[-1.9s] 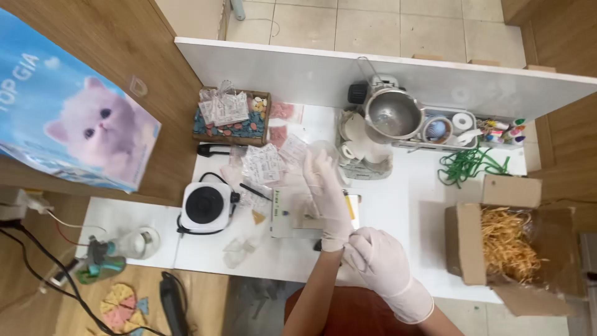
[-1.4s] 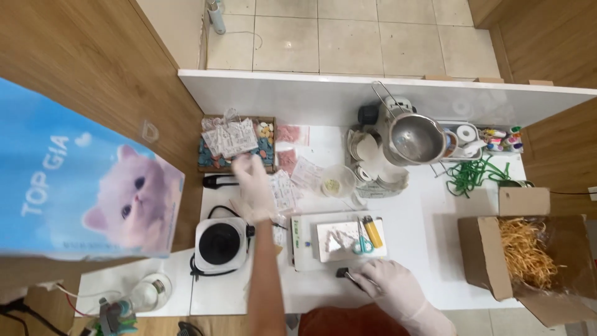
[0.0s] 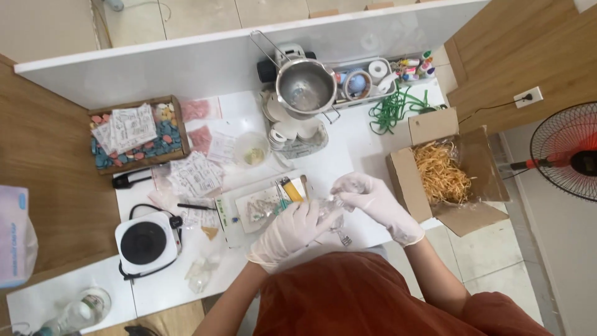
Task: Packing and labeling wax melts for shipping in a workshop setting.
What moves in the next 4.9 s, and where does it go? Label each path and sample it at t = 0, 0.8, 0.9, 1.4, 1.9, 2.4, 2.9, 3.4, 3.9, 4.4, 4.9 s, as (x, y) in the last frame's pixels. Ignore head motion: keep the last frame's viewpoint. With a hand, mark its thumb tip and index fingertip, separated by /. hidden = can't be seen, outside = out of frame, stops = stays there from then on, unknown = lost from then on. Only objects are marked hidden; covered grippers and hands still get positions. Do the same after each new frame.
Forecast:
stack of printed zip bags: (126, 129) (126, 129) (126, 129) (118, 115) (108, 122) (133, 125) (307, 169) (336, 209) (329, 198) (323, 234) (345, 209)
small clear cup: (338, 199) (360, 164) (358, 159) (355, 151) (353, 149) (346, 143) (353, 147) (361, 150) stops
left hand: (317, 222)/(341, 206) (135, 163)/(144, 160) (128, 147)/(134, 152) (117, 122)/(118, 138) (102, 130)/(98, 139) (127, 146)/(118, 151) (275, 194)/(241, 183) (334, 209)/(325, 182) (310, 206)/(306, 189) (310, 219)/(321, 214) (324, 206)/(329, 185)
right hand: (342, 196)/(336, 189) (352, 167)/(357, 158) (349, 163)/(355, 155) (347, 153)/(352, 146) (343, 152)/(350, 146) (331, 157)/(345, 131) (329, 168)/(326, 150) (363, 187)/(355, 185) (398, 165)/(390, 171) (406, 163)/(404, 156) (386, 173)/(384, 162)

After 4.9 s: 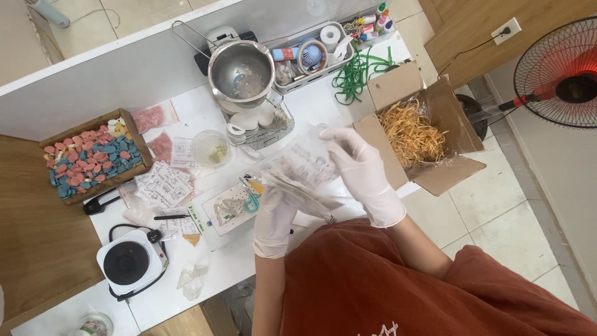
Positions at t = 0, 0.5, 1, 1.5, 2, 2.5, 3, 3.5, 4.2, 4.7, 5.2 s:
stack of printed zip bags: (297, 191) (289, 181) (272, 168) (293, 220) (293, 221) (303, 238) (305, 244) (306, 242) (306, 237) (307, 241) (309, 244)
left hand: (278, 192)/(283, 170) (278, 182)/(278, 168) (269, 174)/(238, 169) (286, 227)/(263, 185) (286, 221)/(280, 195) (295, 231)/(283, 211) (293, 235)/(285, 221) (293, 232)/(284, 221) (296, 224)/(278, 209) (296, 230)/(284, 216) (294, 236)/(297, 225)
right hand: (328, 147)/(323, 136) (316, 162)/(311, 155) (300, 178)/(297, 162) (307, 211)/(291, 183) (303, 210)/(291, 196) (306, 204)/(298, 204) (311, 213)/(305, 208) (313, 209)/(305, 205) (317, 204)/(311, 194) (310, 214)/(302, 208) (326, 222)/(325, 220)

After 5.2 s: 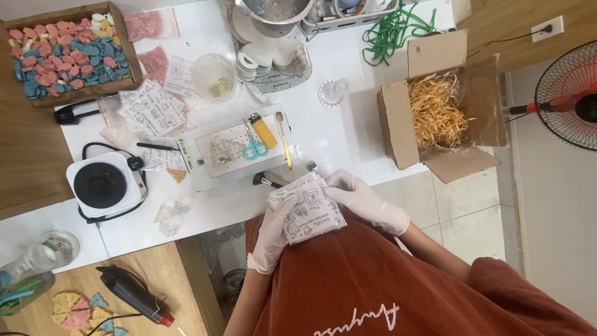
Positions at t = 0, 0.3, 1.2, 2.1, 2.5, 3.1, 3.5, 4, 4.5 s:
stack of printed zip bags: (307, 208) (314, 202) (311, 178) (316, 198) (317, 223) (324, 218) (300, 221) (236, 217) (196, 207)
left hand: (294, 197)/(298, 187) (296, 192)/(302, 182) (274, 167)/(295, 153) (305, 186)/(303, 170) (308, 209)/(320, 203) (316, 208)/(307, 192) (285, 214)/(278, 203) (227, 223)/(230, 213) (181, 213)/(170, 189)
right hand: (329, 190)/(328, 187) (337, 185)/(340, 185) (346, 154)/(351, 157) (324, 178)/(336, 142) (325, 210)/(312, 192) (325, 206)/(322, 176) (303, 213)/(295, 199) (236, 210)/(232, 198) (210, 197)/(208, 183)

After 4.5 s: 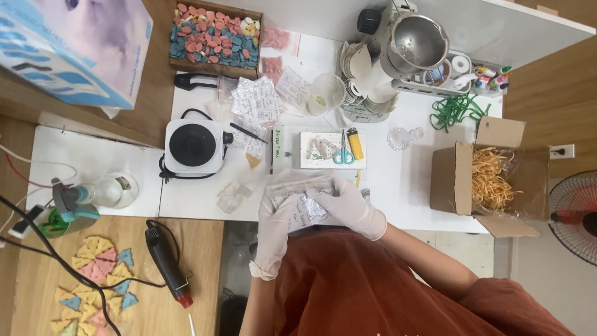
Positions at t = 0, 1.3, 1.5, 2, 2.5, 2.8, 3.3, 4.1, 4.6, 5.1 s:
stack of printed zip bags: (301, 199) (250, 153) (247, 146) (214, 151) (257, 150) (262, 127) (271, 140) (243, 144) (239, 125) (274, 130)
single printed zip bag: (293, 88) (301, 86) (297, 81) (292, 85) (286, 77) (276, 82) hidden hidden hidden hidden
left hand: (296, 198)/(292, 175) (236, 147)/(238, 140) (235, 136)/(241, 126) (221, 121)/(223, 130) (239, 139)/(248, 132) (243, 122)/(246, 115) (261, 137)/(248, 121) (226, 136)/(239, 124) (222, 123)/(210, 104) (254, 125)/(265, 110)
right hand: (312, 195)/(311, 182) (296, 101)/(295, 95) (290, 90)/(287, 76) (291, 89)/(295, 56) (286, 74)/(294, 63) (284, 66)/(284, 69) (285, 118)/(275, 119) (264, 163)/(267, 155) (272, 141)/(277, 110) (287, 164)/(287, 113)

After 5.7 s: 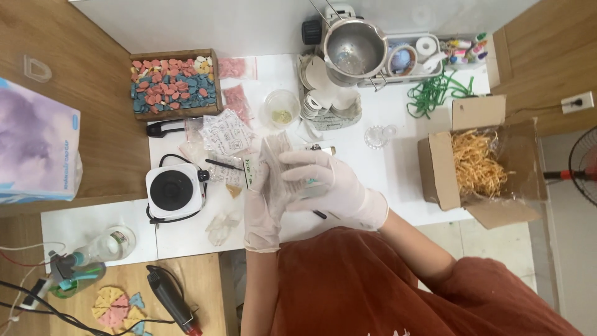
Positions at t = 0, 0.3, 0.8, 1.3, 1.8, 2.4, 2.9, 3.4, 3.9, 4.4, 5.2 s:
stack of printed zip bags: (283, 175) (274, 193) (200, 193) (184, 199) (207, 171) (283, 171) (300, 157) (334, 171) (352, 238) stops
loose pile of printed zip bags: (226, 133) (226, 133) (226, 133) (212, 136) (234, 137) (309, 153) (383, 128) hidden hidden hidden hidden
left hand: (260, 166)/(271, 148) (258, 188)/(250, 174) (184, 198)/(193, 185) (168, 204)/(175, 197) (200, 170)/(207, 161) (271, 148)/(290, 144) (274, 148)/(288, 140) (335, 164)/(332, 150) (350, 229)/(349, 222) (348, 235)/(352, 227) (345, 238)/(348, 221)
right hand: (296, 210)/(288, 177) (288, 190)/(286, 157) (224, 135)/(229, 122) (221, 135)/(225, 119) (243, 124)/(240, 120) (316, 149)/(309, 140) (398, 123)/(392, 113) (352, 159)/(367, 127) (367, 215)/(354, 201) (355, 212)/(332, 199) (368, 190)/(338, 183)

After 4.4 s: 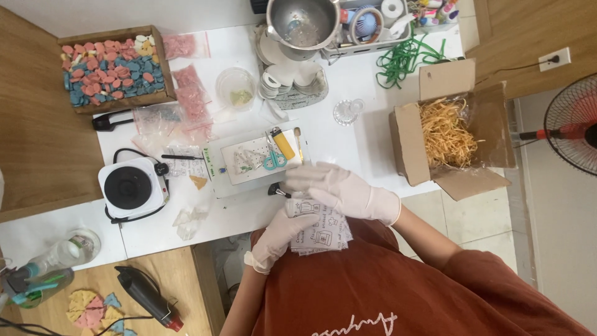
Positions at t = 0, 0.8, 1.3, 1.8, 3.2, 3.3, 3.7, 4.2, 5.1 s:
stack of printed zip bags: (317, 224) (314, 222) (294, 197) (187, 203) (157, 172) (166, 167) (170, 164) (183, 171) (323, 151)
single printed zip bag: (186, 164) (186, 164) (186, 164) (186, 164) (148, 158) (155, 160) hidden hidden hidden
left hand: (316, 217)/(320, 208) (311, 222)/(315, 202) (288, 196)/(289, 185) (158, 204)/(169, 194) (182, 192)/(176, 179) (184, 180)/(186, 171) (145, 168)/(169, 154) (177, 172)/(186, 163) (303, 159)/(304, 152)
right hand: (310, 196)/(287, 185) (316, 173)/(291, 167) (304, 190)/(299, 163) (171, 159)/(176, 154) (153, 171)/(151, 167) (163, 196)/(147, 180) (181, 195)/(173, 180) (190, 164)/(206, 121) (345, 144)/(343, 141)

